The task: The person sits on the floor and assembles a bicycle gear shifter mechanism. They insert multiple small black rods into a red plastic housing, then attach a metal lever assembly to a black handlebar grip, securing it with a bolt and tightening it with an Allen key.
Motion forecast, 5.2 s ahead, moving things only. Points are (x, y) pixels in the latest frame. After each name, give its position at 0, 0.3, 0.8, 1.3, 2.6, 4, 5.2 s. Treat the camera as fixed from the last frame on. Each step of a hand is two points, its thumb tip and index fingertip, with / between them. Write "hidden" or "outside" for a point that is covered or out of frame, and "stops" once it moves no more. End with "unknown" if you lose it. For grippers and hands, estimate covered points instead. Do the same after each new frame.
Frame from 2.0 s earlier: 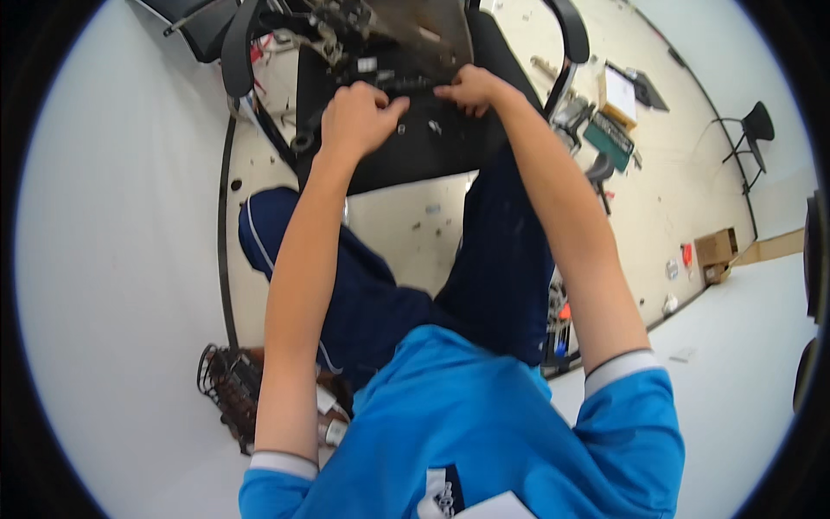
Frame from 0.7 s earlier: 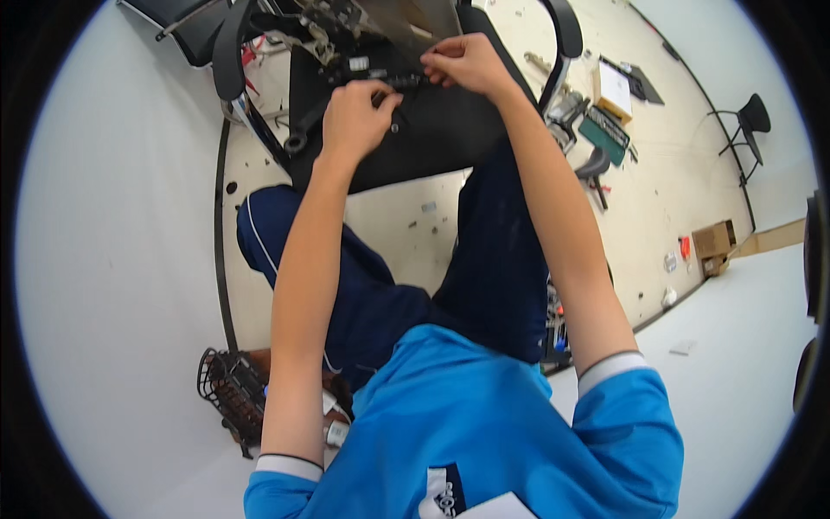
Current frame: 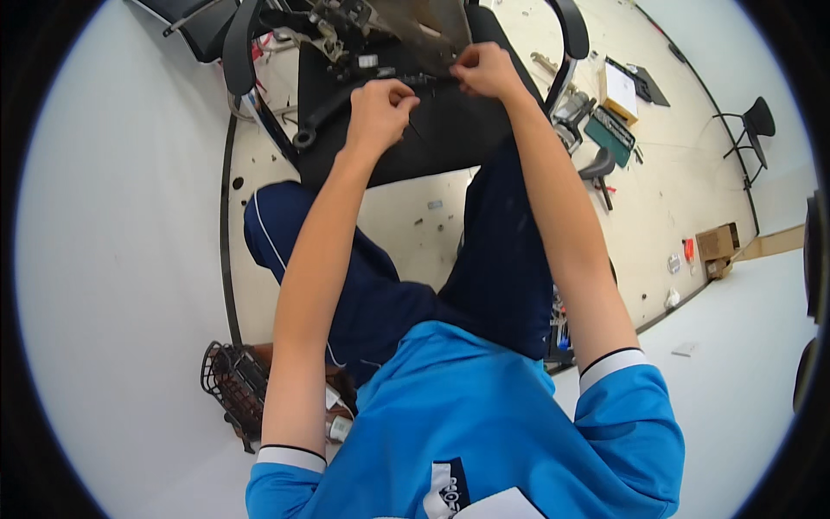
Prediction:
black handlebar with silver brake lever: (361, 86) (361, 86) (361, 86) (349, 86) (342, 107) (364, 131) (347, 116)
thick black Allen key: hidden hidden hidden hidden (429, 79) (436, 54) (394, 171)
thin black Allen key: (418, 131) (418, 131) (431, 115) (442, 104) (418, 91) (393, 64) (393, 64)
silver bicycle bell: (367, 60) (367, 60) (367, 60) (372, 60) hidden (350, 89) (329, 91)
small silver bolt: (453, 69) (461, 86) hidden hidden hidden hidden hidden
left hand: (412, 95)/(408, 93) (401, 99)/(401, 95) (404, 65)/(398, 61) (384, 60)/(363, 58) (309, 81)/(343, 78) (346, 87)/(365, 90) (339, 80)/(342, 78)
right hand: (459, 76)/(461, 72) (462, 90)/(467, 85) (425, 99)/(422, 91) (425, 97)/(427, 88) (442, 54)/(438, 55) (440, 72)/(446, 63) (393, 106)/(381, 115)

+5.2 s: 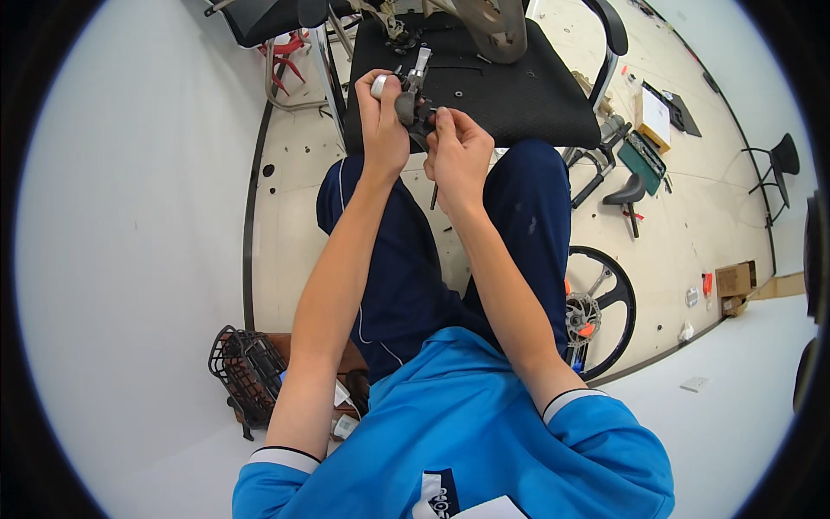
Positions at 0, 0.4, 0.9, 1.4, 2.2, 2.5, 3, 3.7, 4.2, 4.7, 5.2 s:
black handlebar with silver brake lever: (412, 112) (398, 154) (397, 173) (405, 172) (429, 182) (408, 162) (412, 165) (384, 168) (415, 213) (449, 241) (421, 188)
thick black Allen key: (436, 175) (430, 149) (441, 188) (450, 186) (454, 257) (451, 164) (449, 216) (476, 177) (469, 247) (512, 298) (469, 290)
silver bicycle bell: (380, 87) (354, 124) hidden hidden (380, 155) (375, 151) (368, 145) (337, 145) (355, 178) (403, 229) (349, 164)
left hand: (389, 78)/(391, 76) (354, 117)/(369, 106) (368, 128)/(405, 134) (369, 128)/(404, 129) (384, 142)/(386, 133) (372, 135)/(390, 129) (373, 135)/(383, 127) (341, 133)/(357, 127) (371, 172)/(348, 141) (441, 218)/(405, 192) (369, 147)/(345, 120)
right hand: (440, 110)/(427, 118) (432, 145)/(431, 142) (422, 209)/(424, 215) (442, 182)/(428, 198) (468, 173)/(462, 215) (445, 163)/(446, 203) (443, 181)/(440, 189) (486, 167)/(471, 187) (457, 181)/(444, 215) (468, 196)/(463, 223) (450, 160)/(439, 190)

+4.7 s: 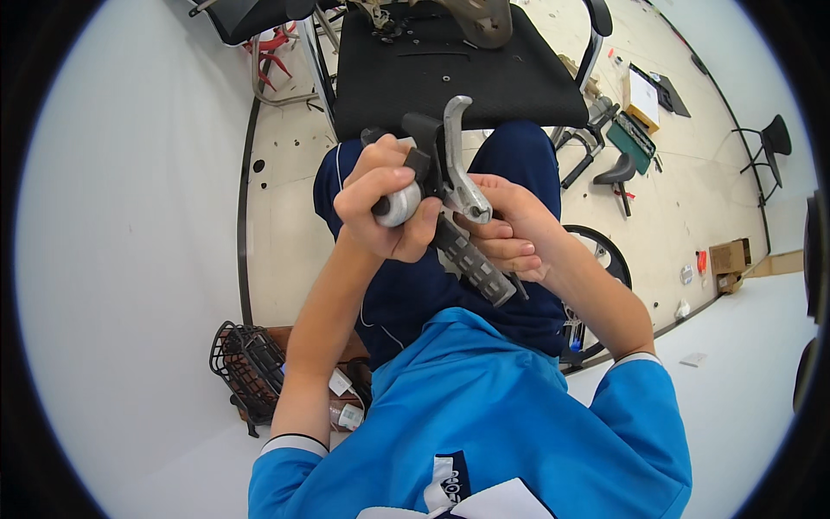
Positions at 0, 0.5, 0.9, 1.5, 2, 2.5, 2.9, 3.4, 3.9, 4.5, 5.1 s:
black handlebar with silver brake lever: (444, 214) (414, 164) (388, 153) (405, 138) (450, 165) (425, 180) (400, 187) (427, 180) (375, 113) (398, 62) (415, 153)
thick black Allen key: (508, 270) (466, 263) (428, 140) (453, 193) (476, 217) (468, 229) (458, 241) (461, 221) (467, 40) (485, 54) (485, 54)
silver bicycle bell: (398, 204) (343, 144) (342, 138) (340, 132) (397, 151) (371, 177) (351, 189) (381, 169) (330, 83) (424, 53) (450, 94)
left hand: (434, 192)/(399, 167) (362, 126)/(338, 103) (339, 114)/(344, 97) (349, 117)/(346, 100) (418, 130)/(412, 113) (383, 152)/(385, 133) (375, 163)/(375, 143) (394, 159)/(395, 149) (332, 82)/(348, 77) (431, 86)/(369, 42) (422, 91)/(430, 80)
right hand: (459, 172)/(456, 198) (441, 136)/(432, 167) (419, 153)/(425, 152) (447, 136)/(436, 175) (471, 125)/(476, 172) (439, 143)/(447, 187) (426, 148)/(432, 188) (464, 165)/(462, 203) (470, 39)/(470, 52) (402, 73)/(425, 55) (418, 100)/(439, 82)

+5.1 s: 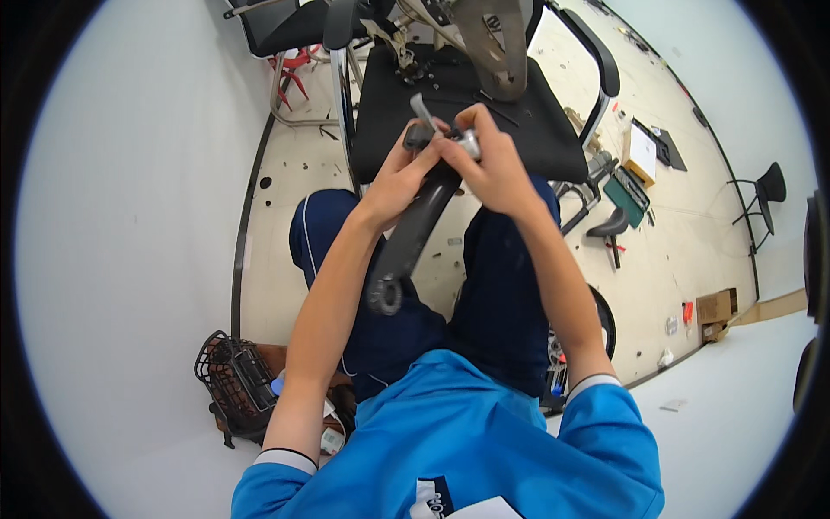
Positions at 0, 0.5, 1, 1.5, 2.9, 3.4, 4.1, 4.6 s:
black handlebar with silver brake lever: (428, 195) (441, 359) (464, 383) (465, 379) (407, 187) (429, 199) (442, 229) (465, 215)
silver bicycle bell: (468, 145) (483, 313) (483, 407) (485, 396) (486, 98) stops
left hand: (441, 137)/(449, 126) (456, 373)/(463, 320) (473, 412)/(485, 361) (473, 407)/(483, 359) (390, 137)/(419, 121) (439, 172)/(434, 138) (453, 232)/(443, 178) (482, 217)/(469, 164)
right hand: (437, 146)/(458, 131) (454, 383)/(457, 366) (474, 422)/(473, 400) (468, 411)/(479, 390) (488, 93)/(500, 81) (442, 160)/(446, 167) (472, 230)/(459, 208) (479, 202)/(481, 204)

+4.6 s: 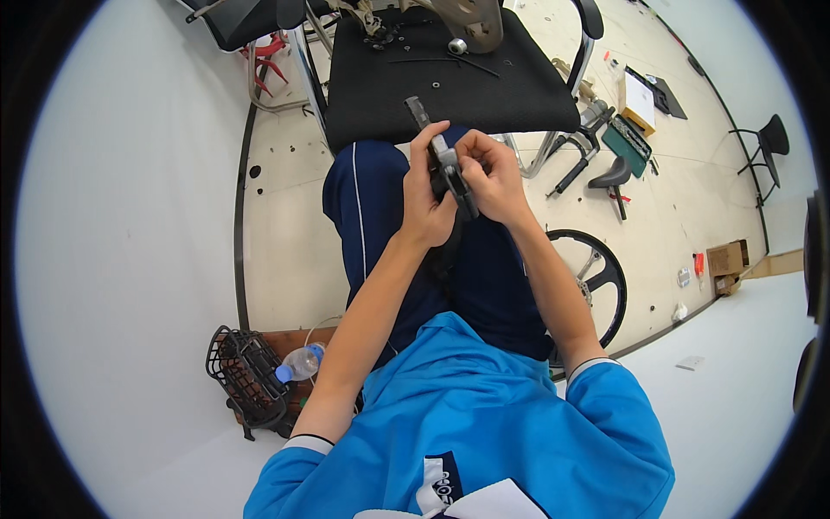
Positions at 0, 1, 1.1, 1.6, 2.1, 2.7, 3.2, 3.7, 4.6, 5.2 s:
black handlebar with silver brake lever: (446, 179) (440, 191) (439, 192) (423, 191) (436, 171) (358, 118) (379, 119) (383, 123) (387, 136) (379, 127)
thick black Allen key: (476, 65) (476, 65) (476, 65) (476, 65) (476, 65) (452, 62) (439, 58) (399, 86) (408, 98) (388, 93)
left hand: (464, 180)/(443, 125) (450, 181)/(458, 129) (445, 180)/(457, 131) (416, 161)/(441, 127) (421, 155)/(431, 127) (367, 82)/(360, 85) (376, 92)/(373, 88) (382, 93)/(383, 88) (393, 92)/(404, 107) (372, 84)/(386, 95)
right hand: (460, 163)/(463, 165) (463, 161)/(469, 165) (463, 160)/(466, 162) (434, 168)/(440, 144) (456, 156)/(454, 140) (461, 66)/(466, 61) (441, 63)/(441, 65) (406, 91)/(407, 87) (428, 99)/(399, 94) (404, 99)/(396, 89)

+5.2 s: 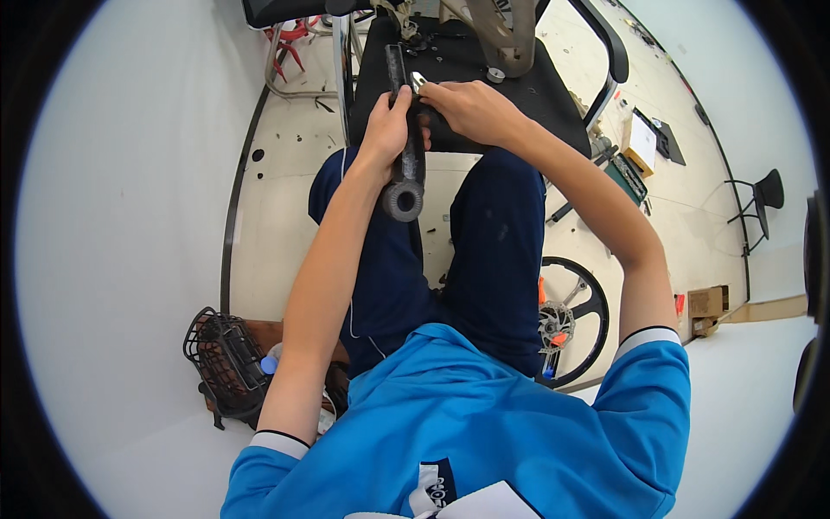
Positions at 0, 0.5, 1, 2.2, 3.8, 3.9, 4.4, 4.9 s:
black handlebar with silver brake lever: (407, 130) (405, 141) (418, 158) (436, 183) (421, 165) (421, 165) (410, 159) (417, 161)
thick black Allen key: (425, 99) (418, 108) (446, 131) (472, 159) (456, 157) (460, 157) (448, 155) (463, 152)
left hand: (409, 86)/(419, 100) (412, 79)/(433, 101) (448, 118)/(444, 134) (435, 123)/(447, 144) (448, 105)/(439, 141) (449, 108)/(442, 137) (430, 125)/(424, 119) (430, 116)/(430, 116)
right hand: (437, 107)/(431, 96) (438, 118)/(422, 106) (463, 136)/(454, 131) (470, 162)/(500, 132) (451, 167)/(481, 169) (454, 168)/(484, 169) (443, 164)/(469, 170) (461, 156)/(484, 159)

